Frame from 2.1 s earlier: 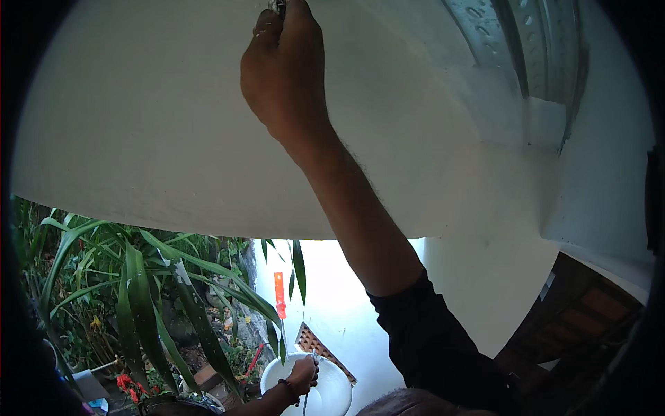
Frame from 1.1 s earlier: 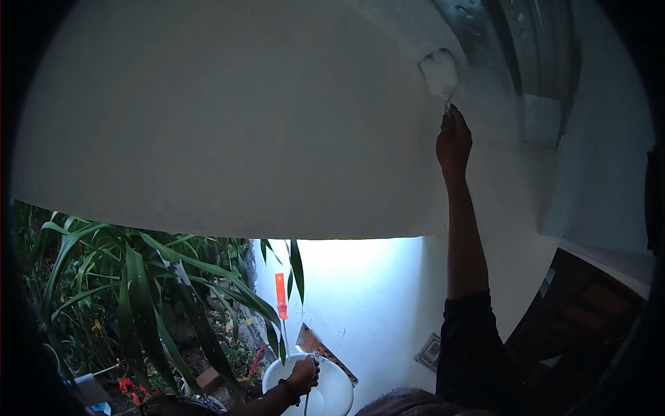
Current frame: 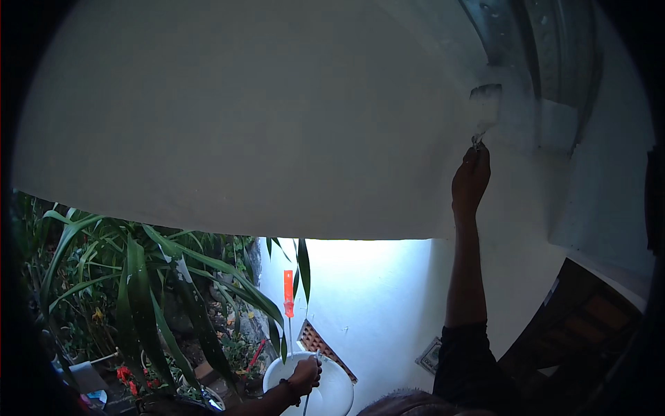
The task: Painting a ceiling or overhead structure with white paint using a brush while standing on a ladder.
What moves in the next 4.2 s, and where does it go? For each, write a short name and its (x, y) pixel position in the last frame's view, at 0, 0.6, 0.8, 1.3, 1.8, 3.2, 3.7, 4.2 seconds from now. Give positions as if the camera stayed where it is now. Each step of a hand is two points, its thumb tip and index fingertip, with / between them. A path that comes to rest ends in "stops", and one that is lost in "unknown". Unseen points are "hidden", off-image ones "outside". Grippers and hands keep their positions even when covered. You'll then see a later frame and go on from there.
wide paintbrush: (484, 112) outside outside (473, 40) (491, 177) (551, 123) (565, 79) (563, 108)
right hand: (473, 149)/(472, 145) (333, 29)/(335, 32) (311, 21)/(309, 26) (480, 96)/(471, 94) (491, 217)/(487, 208) (541, 164)/(549, 151) (563, 115)/(572, 104) (560, 142)/(568, 132)

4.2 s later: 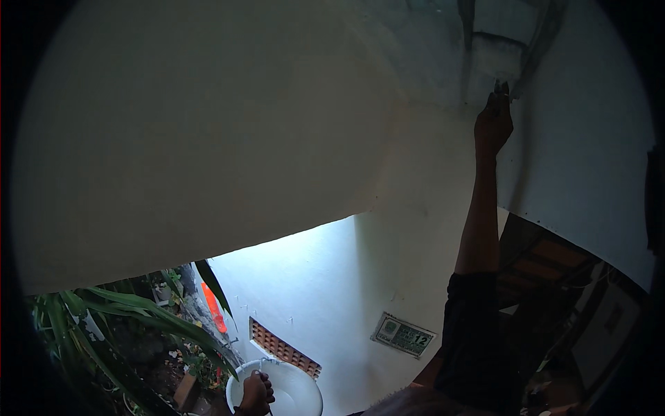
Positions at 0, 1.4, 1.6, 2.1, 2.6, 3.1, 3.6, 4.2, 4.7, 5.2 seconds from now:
wide paintbrush: (498, 60) (491, 97) (471, 146) (346, 329) (311, 374) (286, 402) (283, 396) (288, 394) (295, 389) (313, 381)
paint roller with orange handle: (214, 308) (215, 312) (207, 308) (205, 308) (202, 310) (204, 309) (193, 310) (188, 311) (188, 312) (199, 307)
left hand: (258, 373)/(264, 378) (256, 374)/(263, 382) (255, 374)/(261, 381) (257, 371)/(263, 375) (258, 371)/(264, 374) (257, 370)/(264, 373) (253, 371)/(260, 376) (249, 372)/(255, 376) (248, 371)/(257, 376) (273, 370)/(278, 376)
right hand: (495, 97)/(504, 86) (479, 136)/(493, 118) (460, 188)/(474, 168) (378, 336)/(370, 323) (284, 392)/(286, 393) (287, 392)/(290, 393) (305, 397)/(296, 394) (310, 397)/(301, 393) (315, 393)/(312, 390) (338, 390)/(333, 390)

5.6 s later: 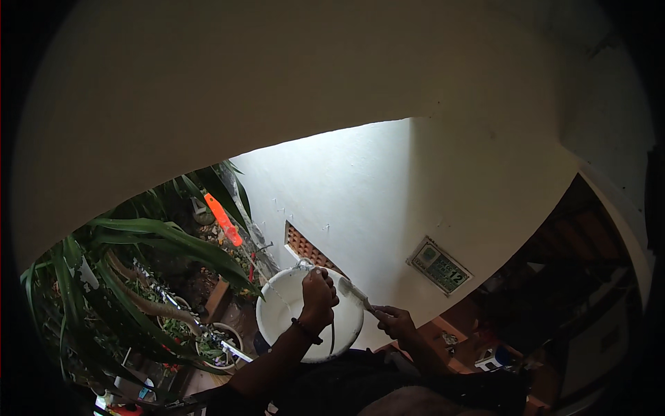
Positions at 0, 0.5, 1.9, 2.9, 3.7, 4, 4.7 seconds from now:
wide paintbrush: (355, 293) (398, 276) hidden hidden hidden hidden hidden
white paint bucket: (310, 315) (341, 298) (334, 305) (324, 306) (325, 309) (324, 309) (329, 310)
paint roller with orange handle: (222, 219) (245, 205) (249, 200) (236, 198) (257, 218) (251, 206) (255, 204)
left hand: (322, 271)/(324, 278) (356, 244)/(361, 250) (356, 243)/(357, 249) (351, 246)/(350, 253) (349, 253)/(349, 258) (350, 253)/(350, 258) (354, 257)/(351, 264)
right hand: (378, 313)/(373, 311) (422, 297)/(413, 296) unknown

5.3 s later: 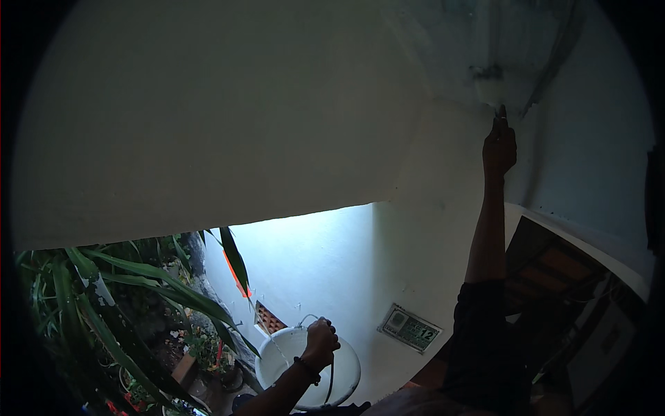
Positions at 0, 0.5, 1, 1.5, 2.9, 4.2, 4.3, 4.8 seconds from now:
wide paintbrush: (489, 89) (517, 70) (517, 75) (502, 112) (465, 96) (469, 62) (471, 47) (469, 80)
paint roller with orange handle: (238, 279) (243, 283) (248, 271) (244, 270) (231, 275) (216, 275) (216, 273) (221, 271)
left hand: (328, 320)/(327, 326) (330, 320)/(329, 324) (333, 318)/(333, 322) (335, 318)/(335, 322) (331, 315)/(332, 322) (319, 320)/(321, 326) (321, 319)/(323, 326) (329, 305)/(330, 312)
right hand: (498, 121)/(501, 111) (519, 111)/(527, 96) (507, 110)/(519, 94) (495, 147)/(504, 135) (464, 136)/(472, 125) (463, 111)/(472, 96) (464, 95)/(472, 82) (472, 119)/(481, 98)

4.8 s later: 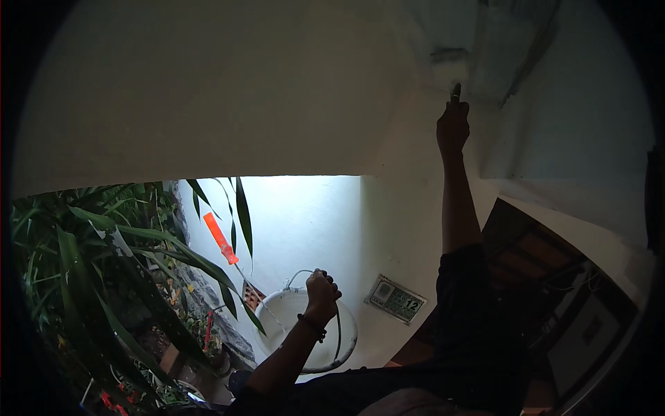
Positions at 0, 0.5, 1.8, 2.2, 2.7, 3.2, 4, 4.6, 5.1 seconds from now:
wide paintbrush: (450, 71) (464, 65) (486, 79) (497, 40) (534, 12) (506, 63) (507, 70) (511, 78) (512, 85)
paint roller with orange handle: (220, 238) (215, 235) (230, 239) (229, 232) (229, 230) (236, 237) (224, 232) (227, 237) (231, 235)
right hand: (451, 104)/(460, 86) (463, 99)/(473, 84) (481, 112)/(495, 91) (496, 67)/(510, 57) (523, 48)/(535, 29) (496, 101)/(512, 83) (494, 97)/(509, 86) (495, 105)/(502, 98) (489, 105)/(491, 96)

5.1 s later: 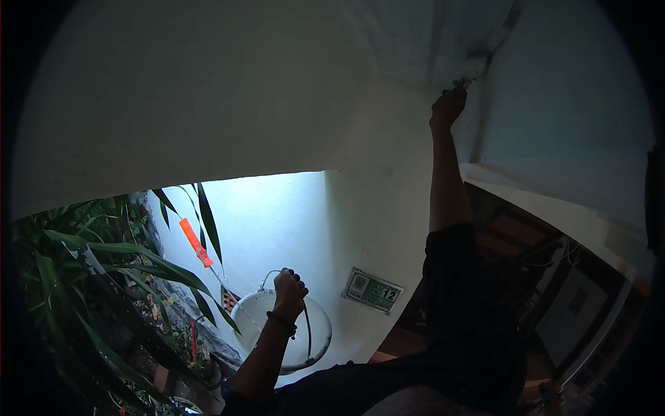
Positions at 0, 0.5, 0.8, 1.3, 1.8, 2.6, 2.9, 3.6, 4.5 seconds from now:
wide paintbrush: (474, 68) (434, 145) (368, 243) (277, 280) (254, 299) (238, 281) (237, 278) (237, 271) (230, 280)
white paint bucket: (281, 331) (276, 333) (274, 334) (272, 327) (273, 331) (261, 314) (261, 315) (263, 306) (253, 313)
paint roller with orange handle: (195, 242) (186, 254) (162, 268) (224, 322) (184, 291) (181, 264) (180, 260) (190, 253) (177, 253)
left hand: (288, 270)/(287, 276) (281, 278)/(284, 282) (276, 288)/(280, 292) (274, 303)/(274, 304) (260, 309)/(261, 312) (238, 292)/(239, 294) (236, 289)/(238, 291) (232, 283)/(235, 286) (228, 292)/(229, 295)
right hand: (450, 89)/(452, 80) (424, 178)/(411, 172) (368, 273)/(358, 272) (296, 308)/(297, 296) (293, 300)/(297, 298) (360, 251)/(362, 258) stops

